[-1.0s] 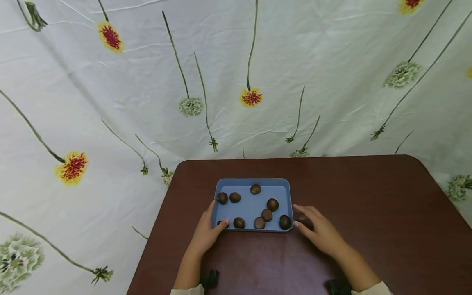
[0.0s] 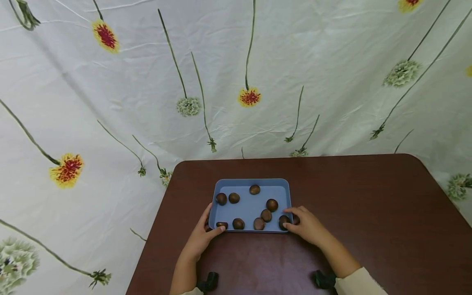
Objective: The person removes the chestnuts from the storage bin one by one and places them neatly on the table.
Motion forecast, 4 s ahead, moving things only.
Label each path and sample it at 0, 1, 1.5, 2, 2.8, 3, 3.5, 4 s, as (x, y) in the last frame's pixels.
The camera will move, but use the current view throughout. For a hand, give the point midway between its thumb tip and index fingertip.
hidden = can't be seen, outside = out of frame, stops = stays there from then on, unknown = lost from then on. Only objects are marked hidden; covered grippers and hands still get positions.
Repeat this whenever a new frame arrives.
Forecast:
dark brown chestnut: (284, 222) (284, 224) (285, 225) (285, 225) (293, 206) (297, 205) (304, 204) (304, 205)
right hand: (273, 218) (272, 222) (273, 225) (273, 226) (281, 206) (285, 203) (293, 202) (294, 202)

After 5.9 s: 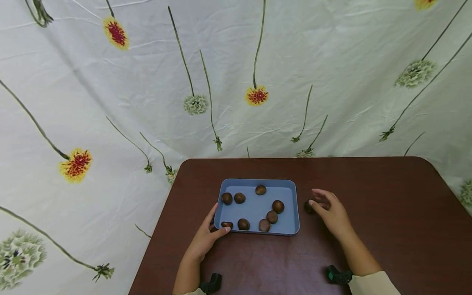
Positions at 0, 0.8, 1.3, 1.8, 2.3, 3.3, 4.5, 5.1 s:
round brown chestnut: (278, 206) (278, 206) (278, 206) (278, 206) (278, 207) (279, 206) (287, 201) (303, 198)
right hand: (301, 194) (276, 201) (270, 203) (268, 205) (267, 206) (267, 206) (277, 200) (294, 197)

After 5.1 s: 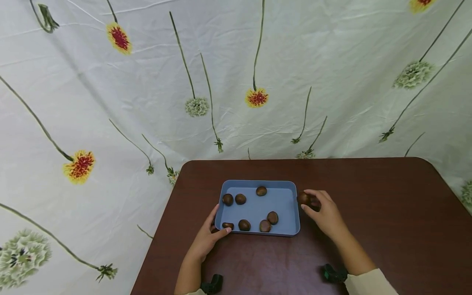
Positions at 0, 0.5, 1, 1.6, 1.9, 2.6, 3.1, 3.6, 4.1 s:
round brown chestnut: (303, 198) (320, 200) (328, 204) (327, 207) stops
right hand: (294, 198) (311, 199) (317, 204) (317, 207) (317, 208) (319, 201) (319, 199) (308, 202) (292, 208)

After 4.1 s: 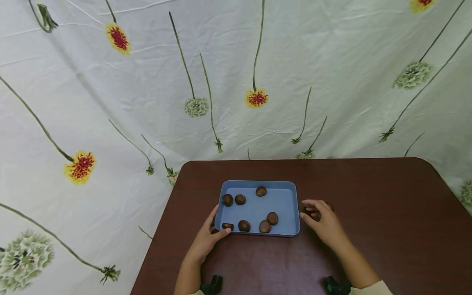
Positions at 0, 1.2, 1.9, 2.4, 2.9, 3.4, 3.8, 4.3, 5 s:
light brown chestnut: (272, 218) (272, 218) (273, 217) (273, 217) (274, 215) (281, 210) (291, 207) (312, 205) (343, 208)
right hand: (292, 208) (263, 215) (262, 218) (263, 218) (264, 215) (271, 210) (281, 207) (301, 204) (330, 205)

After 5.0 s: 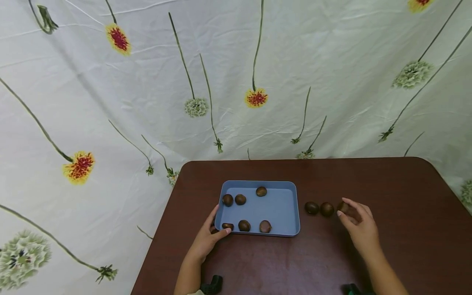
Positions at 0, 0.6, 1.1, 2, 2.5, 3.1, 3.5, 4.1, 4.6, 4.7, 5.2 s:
right hand: (330, 205) (334, 206) (330, 209) (329, 210) (329, 208) (334, 203) (328, 202) (308, 206) (288, 211) (286, 212) (274, 215)

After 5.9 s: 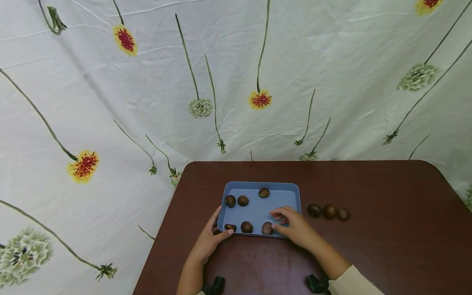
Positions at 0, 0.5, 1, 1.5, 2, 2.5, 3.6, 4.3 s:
light brown chestnut: (268, 228) (268, 228) (267, 228) (267, 228) (268, 227) (269, 224) (281, 209) (304, 205)
right hand: (261, 219) (259, 224) (258, 226) (258, 226) (259, 226) (258, 222) (270, 205) (296, 199)

